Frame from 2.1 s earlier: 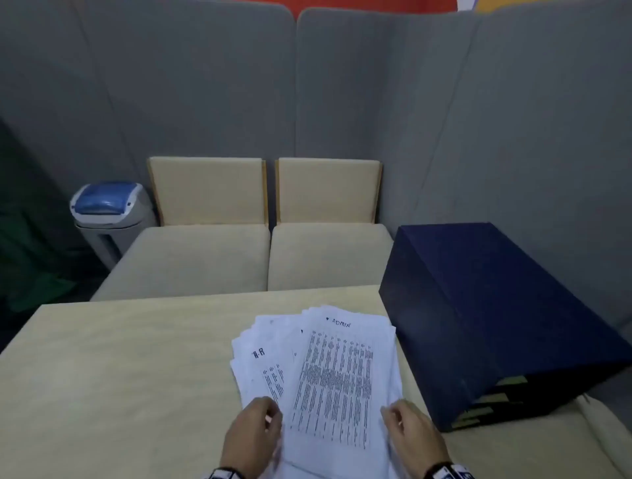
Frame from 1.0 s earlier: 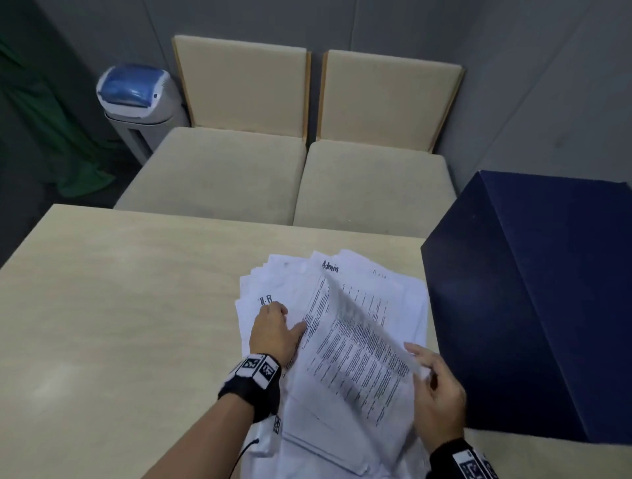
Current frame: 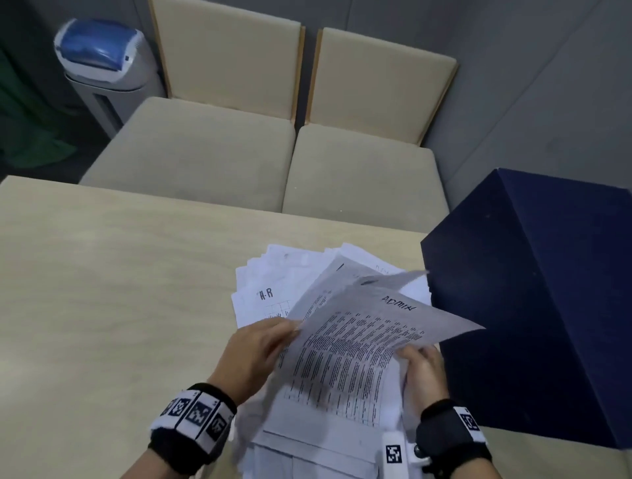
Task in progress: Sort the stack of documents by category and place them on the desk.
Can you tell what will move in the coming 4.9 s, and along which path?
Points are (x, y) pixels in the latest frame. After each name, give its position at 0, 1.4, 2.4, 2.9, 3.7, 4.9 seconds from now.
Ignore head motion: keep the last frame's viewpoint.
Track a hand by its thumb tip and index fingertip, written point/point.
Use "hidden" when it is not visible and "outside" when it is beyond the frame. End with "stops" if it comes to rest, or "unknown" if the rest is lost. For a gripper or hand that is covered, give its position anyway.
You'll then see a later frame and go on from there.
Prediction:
sheaf of printed sheets labeled ADMIN: (344, 363) (348, 374) (341, 383) (353, 395) (353, 391) (354, 410)
left hand: (297, 330)/(298, 336) (296, 328)/(314, 327) (310, 302)/(313, 303) (326, 306)/(307, 294) (310, 330)/(314, 343) (314, 313)/(299, 308)
right hand: (394, 355)/(400, 343) (395, 336)/(395, 323) (389, 348)/(393, 328) (407, 363)/(412, 329) (412, 356)/(413, 339) (426, 356)/(432, 358)

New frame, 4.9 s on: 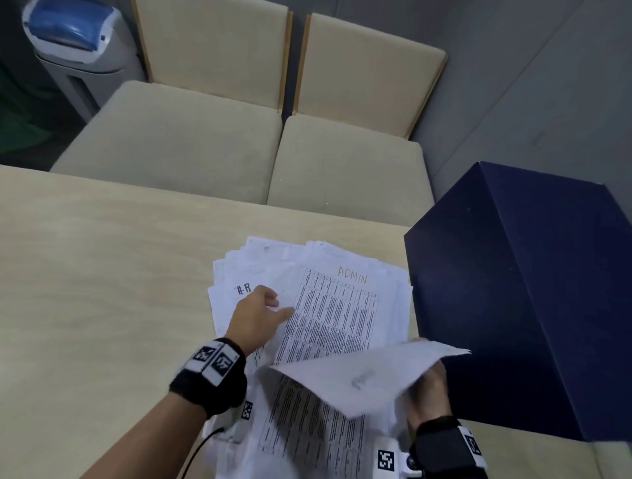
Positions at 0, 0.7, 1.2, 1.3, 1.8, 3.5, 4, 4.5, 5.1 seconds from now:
sheaf of printed sheets labeled ADMIN: (331, 405) (326, 383) (321, 389) (321, 395) (321, 387) (68, 232) hidden hidden outside
left hand: (293, 307)/(278, 302) (284, 298)/(292, 308) (267, 286)/(276, 299) (269, 288)/(274, 299) (271, 296)/(294, 311) outside unknown
right hand: (404, 349)/(410, 352) (389, 349)/(396, 337) (385, 353)/(393, 350) (389, 355)/(396, 355) (376, 335)/(373, 323) (265, 334)/(271, 336) unknown

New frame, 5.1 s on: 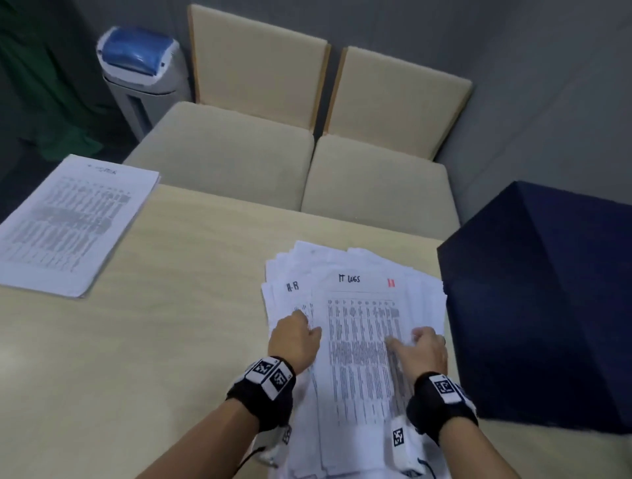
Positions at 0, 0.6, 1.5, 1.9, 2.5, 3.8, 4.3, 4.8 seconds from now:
sheaf of printed sheets labeled IT LOGS: (363, 360) (369, 370) (371, 380) (382, 398) (387, 396) (393, 401) (392, 384) (384, 380)
left hand: (317, 324)/(307, 326) (315, 323)/(303, 346) (337, 349)/(343, 339) (321, 324)/(311, 314) (326, 314)/(318, 298) (344, 325)/(341, 325) (353, 320)/(353, 311) (331, 304)/(332, 325)
right hand: (387, 338)/(410, 334) (412, 340)/(436, 363) (419, 355)/(423, 343) (437, 374)/(434, 366) (439, 367)/(443, 352) (450, 367)/(454, 372) (441, 358)/(445, 353) (425, 352)/(421, 341)

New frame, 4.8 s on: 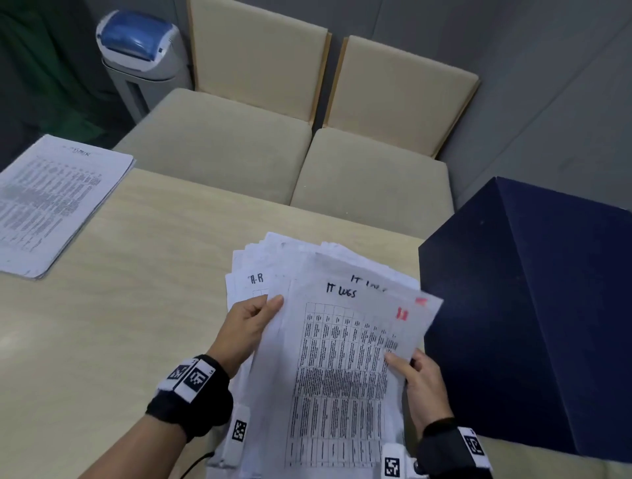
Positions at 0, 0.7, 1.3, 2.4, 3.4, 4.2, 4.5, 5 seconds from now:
sheaf of printed sheets labeled IT LOGS: (338, 380) (345, 400) (346, 403) (345, 390) (344, 385) (340, 383) (337, 392) (346, 370)
left hand: (283, 297)/(284, 320) (289, 337)/(307, 326) (309, 322)/(294, 313) (284, 335)/(299, 338) (299, 330)/(297, 339) (286, 319)/(274, 310) (293, 319)/(284, 324) (296, 295)/(289, 310)
right hand: (383, 354)/(383, 342) (406, 371)/(408, 361) (409, 375)/(406, 359) (398, 360)/(393, 333) (399, 356)/(393, 318) (404, 360)/(411, 354) (399, 344)/(392, 338) (411, 355)/(418, 355)

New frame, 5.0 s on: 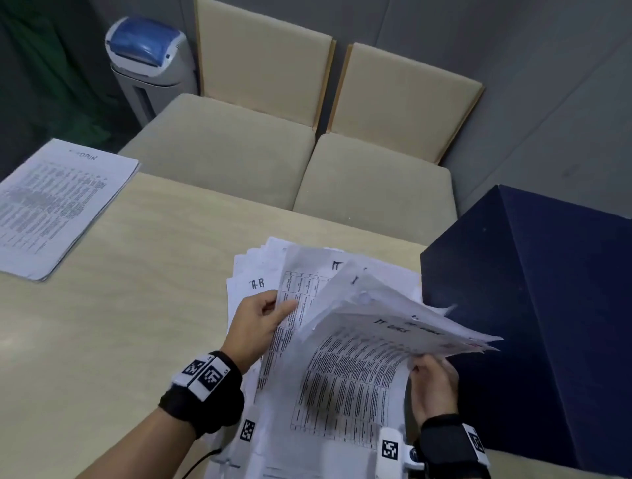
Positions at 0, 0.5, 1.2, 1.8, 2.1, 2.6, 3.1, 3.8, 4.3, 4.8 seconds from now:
sheaf of printed sheets labeled IT LOGS: (346, 377) (340, 382) (367, 255) (310, 251) (196, 258) outside outside stops
printed sheet labeled H-R: (255, 289) (255, 289) (255, 289) (255, 289) (255, 289) (255, 289) (255, 289) (255, 289) (313, 404) (302, 401)
left hand: (297, 301)/(290, 316) (328, 325)/(309, 342) (303, 276)/(289, 245) (259, 300)/(250, 284) (104, 302)/(97, 300) outside outside (243, 343)/(233, 337) (278, 330)/(272, 339) (276, 340)/(247, 325)
right hand: (412, 363)/(419, 363) (385, 355)/(388, 348) (411, 305)/(421, 290) (324, 299)/(334, 290) (214, 299)/(226, 289) (219, 371)/(229, 350) (228, 368)/(229, 353) (313, 346)/(343, 335) (328, 332)/(367, 319) (379, 369)/(379, 353)

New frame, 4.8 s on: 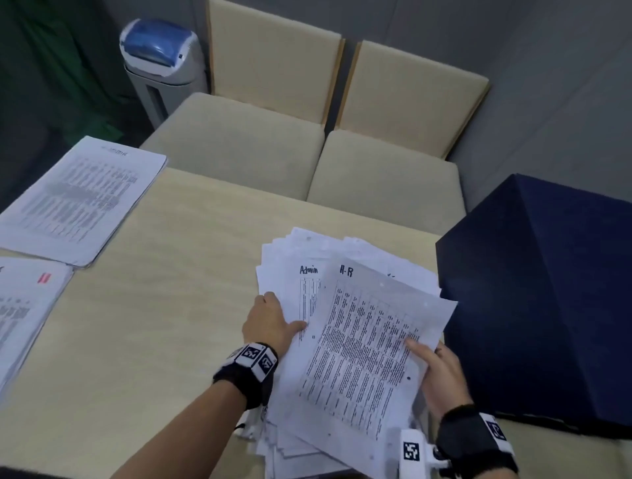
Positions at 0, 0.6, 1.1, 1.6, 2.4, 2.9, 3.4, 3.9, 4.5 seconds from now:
printed sheet labeled H-R: (357, 356) (337, 273) (183, 235) (176, 217) (178, 222) stops
sheaf of printed sheets labeled Admin: (304, 294) (304, 294) (304, 294) (304, 294) (350, 325) (350, 349) (350, 330) (354, 341) (359, 331)
left hand: (305, 321)/(278, 308) (283, 287)/(282, 308) (129, 244)/(121, 255) (173, 241)/(159, 228) (296, 301)/(292, 308) (282, 306)/(285, 305) (274, 285)/(275, 278) (301, 249)/(292, 253) (315, 258)/(305, 262)
right hand: (406, 343)/(404, 330) (386, 260)/(387, 248) (336, 297)/(366, 301) (343, 307)/(376, 306) (397, 314)/(414, 338) (406, 334)/(414, 340) (387, 328)/(385, 311) (396, 332)/(388, 327) (401, 323)/(390, 322)

